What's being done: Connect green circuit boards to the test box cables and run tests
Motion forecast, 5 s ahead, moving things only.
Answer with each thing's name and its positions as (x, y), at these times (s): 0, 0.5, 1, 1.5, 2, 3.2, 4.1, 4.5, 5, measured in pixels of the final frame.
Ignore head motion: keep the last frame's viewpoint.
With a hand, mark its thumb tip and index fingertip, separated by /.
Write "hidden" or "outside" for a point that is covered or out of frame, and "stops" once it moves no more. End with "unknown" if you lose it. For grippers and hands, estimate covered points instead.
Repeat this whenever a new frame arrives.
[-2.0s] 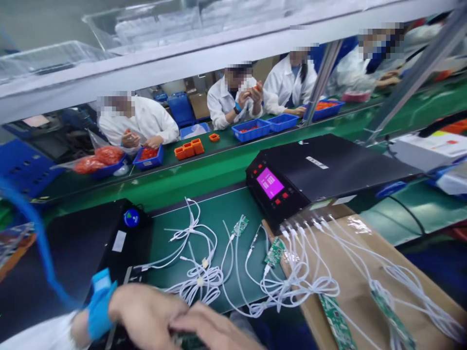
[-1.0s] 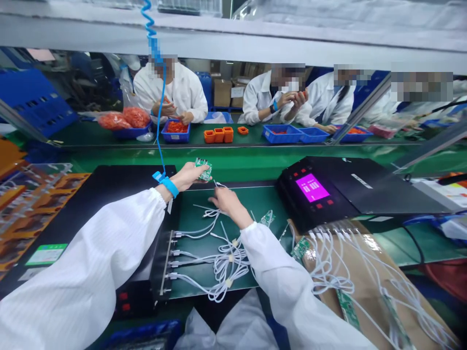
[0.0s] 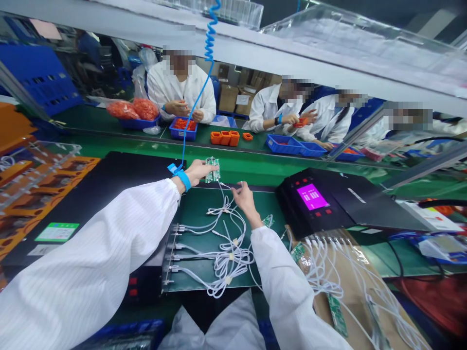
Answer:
white test cable: (224, 209) (224, 210) (224, 208) (225, 208) (225, 207) (223, 208) (222, 208) (215, 214) (216, 214)
right hand: (233, 188)/(236, 184) (221, 187)/(222, 189) (224, 181)/(223, 184) (227, 181)/(223, 182) (230, 181)/(225, 184) (229, 180)/(224, 183) (228, 178)/(224, 181) (211, 197)/(208, 197) (211, 190)/(208, 191)

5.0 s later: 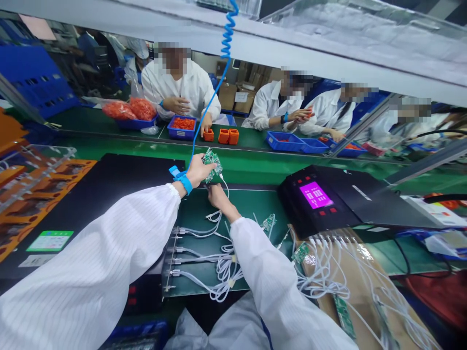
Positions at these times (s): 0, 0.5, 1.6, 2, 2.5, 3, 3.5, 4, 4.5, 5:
bunch of green circuit boards: (212, 165) (220, 167) (223, 167) (223, 167) (223, 168) (226, 167) (222, 167) (227, 171) (222, 179) (210, 177)
white test cable: (217, 215) (221, 212) stops
left hand: (219, 167)/(214, 161) (225, 173)/(217, 170) (223, 175)/(221, 174) (224, 174)/(222, 174) (227, 176)/(224, 174) (230, 172)/(224, 174) (225, 175)/(221, 176) (226, 177)/(226, 177) (212, 180)/(217, 180) (211, 184)/(208, 180)
right hand: (212, 191)/(209, 192) (230, 181)/(228, 179) (229, 178)/(228, 177) (228, 178)/(226, 177) (231, 176)/(229, 175) (232, 174)/(229, 174) (229, 176)/(224, 175) (231, 183)/(229, 182) (231, 186)/(228, 187) (219, 189)/(217, 189)

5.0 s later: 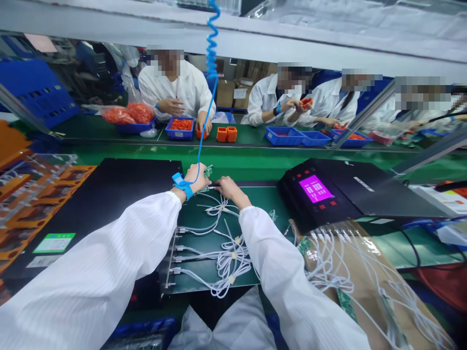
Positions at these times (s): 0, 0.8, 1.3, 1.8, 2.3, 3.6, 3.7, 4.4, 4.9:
bunch of green circuit boards: (207, 175) (207, 182) (207, 187) (206, 186) (209, 173) (214, 161) (214, 161) (212, 158) (216, 161)
right hand: (218, 187)/(216, 187) (229, 209)/(226, 208) (235, 208)/(230, 206) (215, 213)/(217, 205) (219, 200)/(218, 200) (229, 186)/(225, 190) stops

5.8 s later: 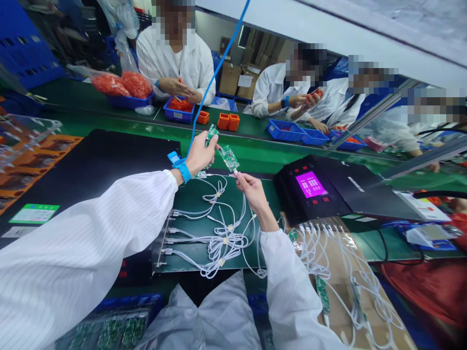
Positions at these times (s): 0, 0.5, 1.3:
bunch of green circuit boards: (212, 137) (218, 144) (219, 160)
left hand: (224, 133)/(215, 143) (232, 148)/(221, 155) (229, 165)/(219, 167)

